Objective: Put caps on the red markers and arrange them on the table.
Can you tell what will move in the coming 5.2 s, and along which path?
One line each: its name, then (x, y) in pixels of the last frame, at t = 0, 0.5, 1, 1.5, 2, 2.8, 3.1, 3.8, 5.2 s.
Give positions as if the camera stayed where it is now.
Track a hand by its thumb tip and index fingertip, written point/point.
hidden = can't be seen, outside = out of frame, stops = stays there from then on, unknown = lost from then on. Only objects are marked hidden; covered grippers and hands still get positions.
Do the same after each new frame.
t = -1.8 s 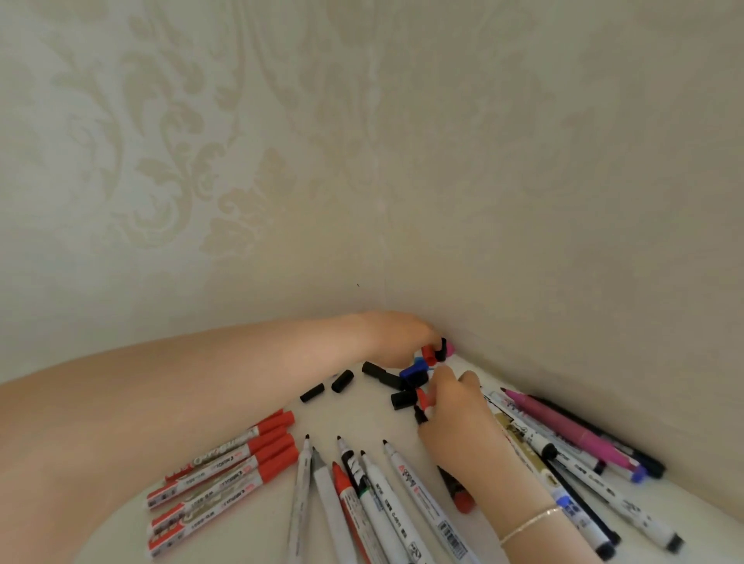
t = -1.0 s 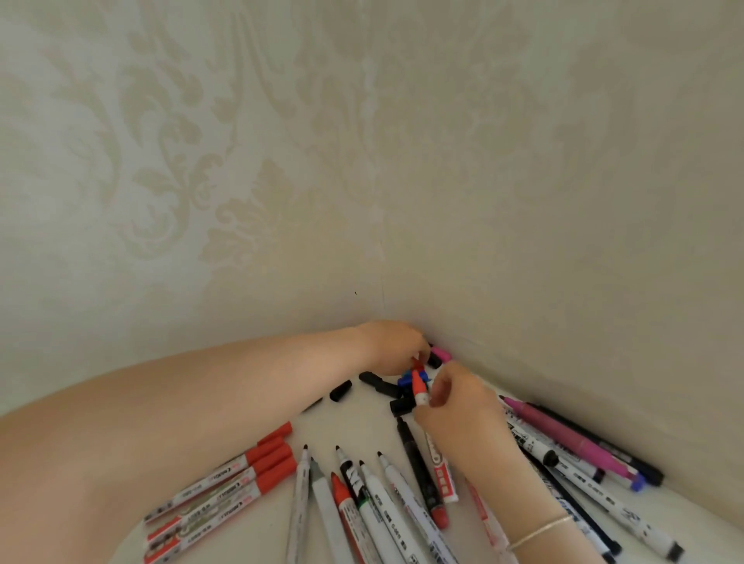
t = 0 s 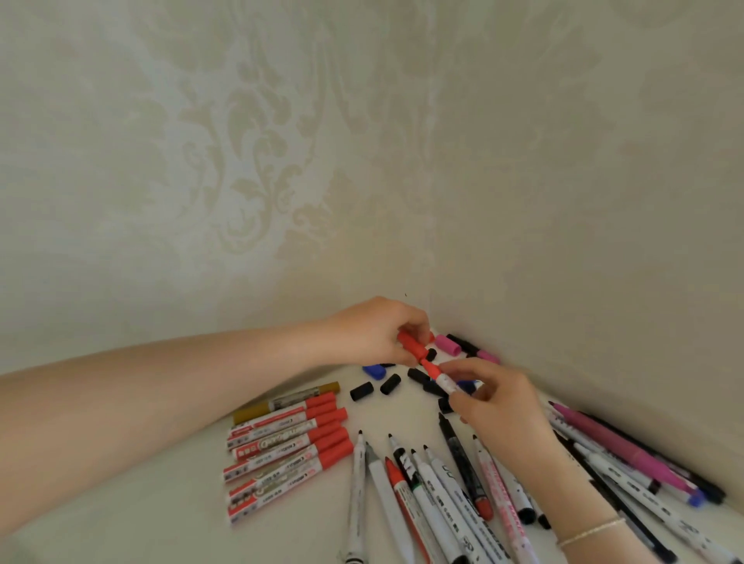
white marker with red neck: (453, 391) (449, 381) (445, 396) (288, 353) (261, 390) hidden hidden hidden hidden
red marker cap: (412, 344) (407, 339) (403, 346) (342, 337) (306, 374) hidden hidden hidden hidden
white marker with red neck: (413, 512) (413, 512) (413, 512) (413, 512) (413, 495) (487, 392) (485, 390) (483, 361) (442, 390)
red marker cap: hidden hidden hidden (416, 343) (416, 343) (424, 338) (427, 337) (440, 322) hidden
left hand: (419, 361)/(424, 348) (438, 360)/(438, 363) (436, 359)/(432, 356) (344, 338)/(357, 325) (306, 372)/(316, 366) (401, 348)/(431, 335) (418, 342)/(420, 341) (446, 331)/(443, 320) (441, 371)/(427, 376)
right hand: (447, 391)/(431, 369) (436, 369)/(433, 360) (430, 367)/(428, 367) (392, 457)/(410, 455) (373, 455)/(395, 454) (479, 372)/(467, 377) (479, 370)/(467, 367) (482, 358)/(475, 342) (419, 390)/(426, 389)

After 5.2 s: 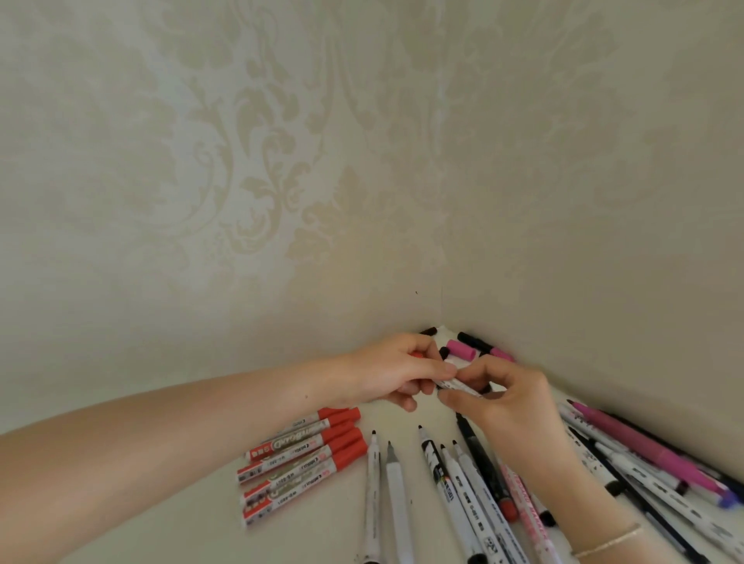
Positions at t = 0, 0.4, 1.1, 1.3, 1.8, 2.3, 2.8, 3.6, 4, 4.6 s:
white marker with red neck: (460, 387) (441, 360) (300, 387) (299, 392) hidden hidden hidden hidden hidden hidden
red marker cap: hidden (413, 318) (343, 370) (336, 378) hidden hidden hidden hidden hidden (343, 378)
black marker with red end: hidden hidden (474, 424) (490, 389) (499, 382) (504, 377) (472, 356) (476, 381) (454, 364) (272, 415)
dark red marker cap: (419, 355) (419, 355) (419, 355) (419, 355) (419, 355) (426, 341) (433, 327) (450, 372) (420, 326) (325, 391)
left hand: (458, 369)/(444, 373) (445, 330)/(415, 318) (333, 377)/(341, 362) (327, 388)/(329, 373) (410, 348)/(436, 332) (415, 347)/(417, 349) (427, 323)/(433, 313) (463, 355)/(457, 357) (443, 340)/(426, 321) (315, 404)/(310, 387)
right hand: (437, 387)/(444, 387) (449, 364)/(434, 351) (459, 389)/(470, 389) (488, 365)/(488, 363) (485, 374)/(484, 361) (487, 372)/(486, 360) (472, 371)/(469, 356) (459, 380)/(455, 365) (457, 375)/(442, 352) (461, 402)/(457, 391)

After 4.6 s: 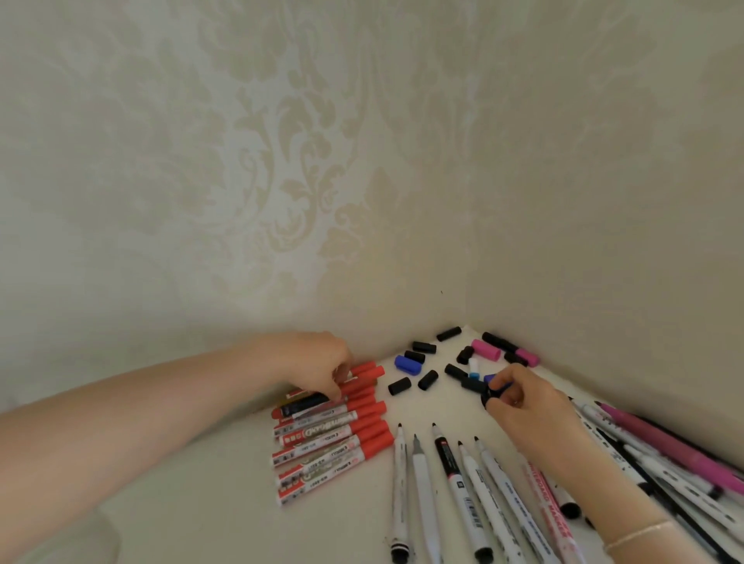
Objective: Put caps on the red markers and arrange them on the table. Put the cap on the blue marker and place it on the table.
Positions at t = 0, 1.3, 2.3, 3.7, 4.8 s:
black marker with red end: (306, 404) hidden (304, 384) (304, 384) hidden
white dual-tip marker: (425, 500) (431, 442) (402, 328) (420, 335) (426, 325)
white cap with light blue end: (473, 369) hidden (454, 273) (419, 275) (386, 294)
white cap with light blue end: hidden hidden (507, 383) (507, 383) (493, 341)
left hand: (344, 397)/(339, 381) (433, 392)/(423, 411) (417, 313)/(427, 306) (427, 292)/(440, 311) (409, 297)/(393, 278)
right hand: (488, 400)/(484, 389) (469, 358)/(474, 356) (463, 268)/(455, 262) (413, 269)/(402, 266) (501, 345)/(492, 332)

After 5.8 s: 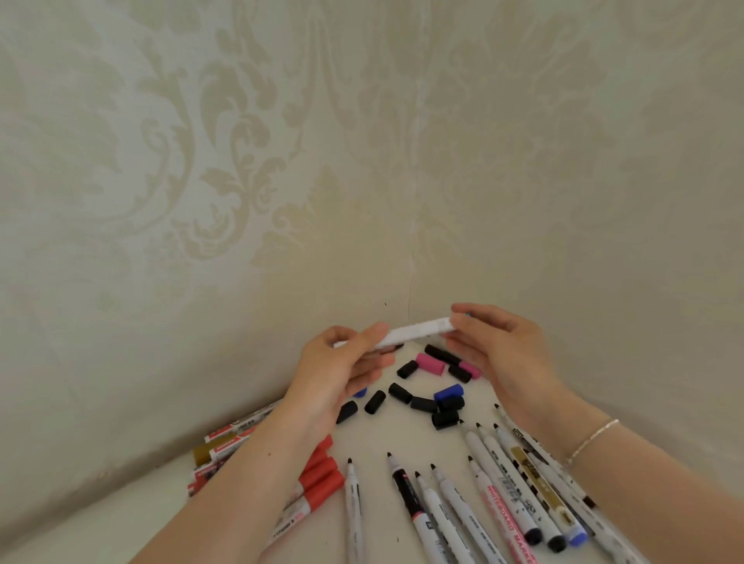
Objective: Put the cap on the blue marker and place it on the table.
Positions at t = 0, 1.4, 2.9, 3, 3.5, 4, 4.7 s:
white dual-tip marker: (399, 335) (281, 442) hidden hidden hidden hidden hidden
white cap with light blue end: (443, 326) (329, 414) hidden hidden hidden hidden hidden
white marker with striped black end: (355, 514) (355, 514) (405, 542) (404, 539) (407, 527) (401, 501) (401, 501)
white marker with black label: (416, 511) (416, 511) outside outside (428, 528) stops
red-capped whiteboard marker: (299, 511) (299, 511) outside outside (308, 528) (318, 505) (316, 505)
red-capped whiteboard marker: (277, 507) (277, 507) (279, 539) (281, 535) (304, 502) (315, 485) (313, 487)
left hand: (387, 327)/(374, 336) (299, 451)/(288, 428) (340, 519)/(323, 489) (342, 518)/(320, 482) (340, 500)/(325, 449) (351, 464)/(342, 422) (436, 397)/(431, 392)
right hand: (452, 320)/(450, 308) (374, 431)/(368, 434) (378, 479)/(386, 470) (378, 476)/(387, 468) (377, 463)/(390, 463) (432, 415)/(445, 421) (482, 415)/(494, 401)

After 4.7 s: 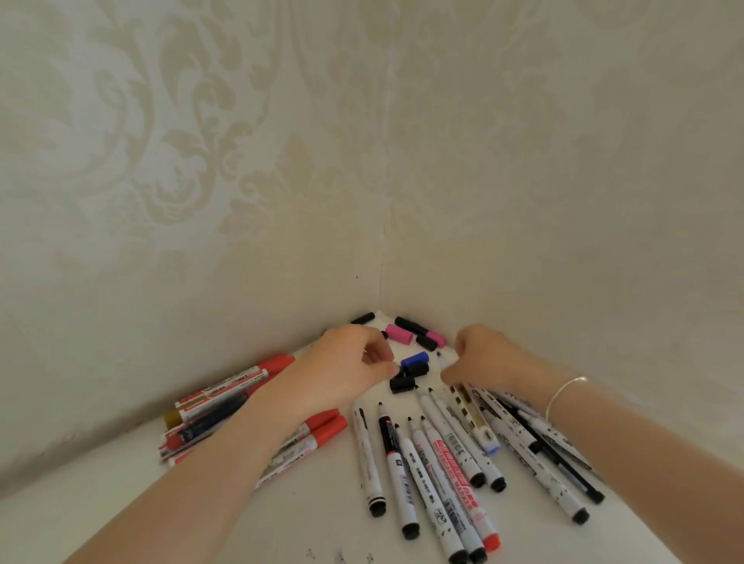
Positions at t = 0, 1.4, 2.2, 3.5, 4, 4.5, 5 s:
blue marker with white and gold barrel: (470, 409) (328, 326) (333, 320) (237, 397) (232, 402) (226, 406) (226, 406)
blue marker cap: (415, 361) (380, 267) (350, 281) (281, 364) (283, 370) stops
blue marker cap: hidden hidden hidden (329, 331) (383, 322) (530, 333) (569, 327)
pink marker: (556, 409) (556, 409) (556, 409) (556, 409) (556, 409) (556, 409) (587, 426)
left hand: (402, 361)/(397, 356) (347, 294)/(364, 304) (349, 289)/(361, 303) (267, 380)/(261, 360) (319, 342)/(321, 333) (479, 408)/(484, 375) (582, 424)/(590, 396)
right hand: (445, 377)/(456, 365) (379, 267)/(377, 257) (353, 266)/(352, 271) (325, 338)/(327, 323) (391, 339)/(377, 313) (533, 357)/(517, 328) (565, 348)/(556, 320)

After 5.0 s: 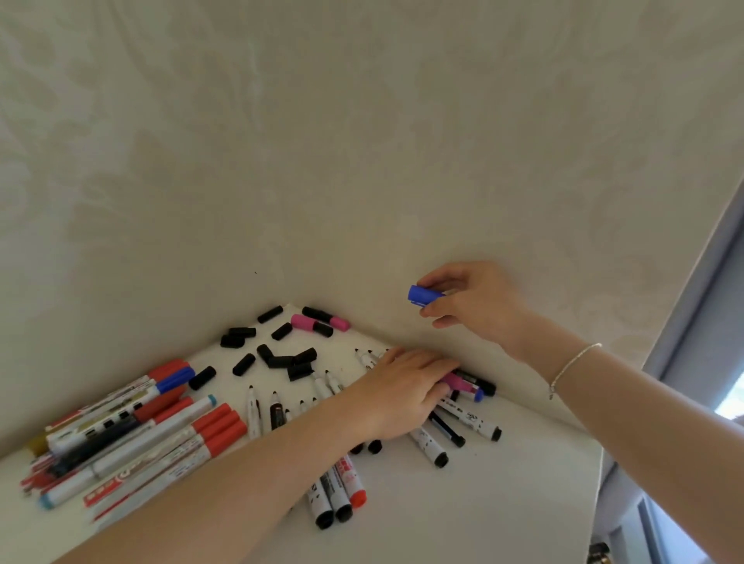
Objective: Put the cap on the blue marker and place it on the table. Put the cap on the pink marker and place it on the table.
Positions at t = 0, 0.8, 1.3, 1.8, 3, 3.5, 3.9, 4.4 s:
blue marker with white and gold barrel: (466, 390) (466, 390) (461, 391) (281, 289) (264, 288) (251, 286) (109, 422) (158, 416)
blue marker cap: (424, 297) (427, 303) (421, 292) (374, 283) (305, 263) (293, 260) (186, 369) (218, 376)
pink marker: (457, 381) (400, 394) stops
left hand: (448, 381)/(460, 356) (450, 375)/(459, 371) (463, 379)/(470, 369) (260, 279)/(250, 259) (278, 292)/(291, 283) (274, 286)/(289, 286) (166, 409)/(162, 393) (200, 405)/(180, 391)
right hand: (425, 315)/(417, 292) (426, 317)/(417, 297) (421, 307)/(413, 286) (378, 295)/(367, 278) (299, 242)/(290, 249) (278, 245)/(275, 250) (280, 327)/(282, 322) (295, 349)/(290, 343)

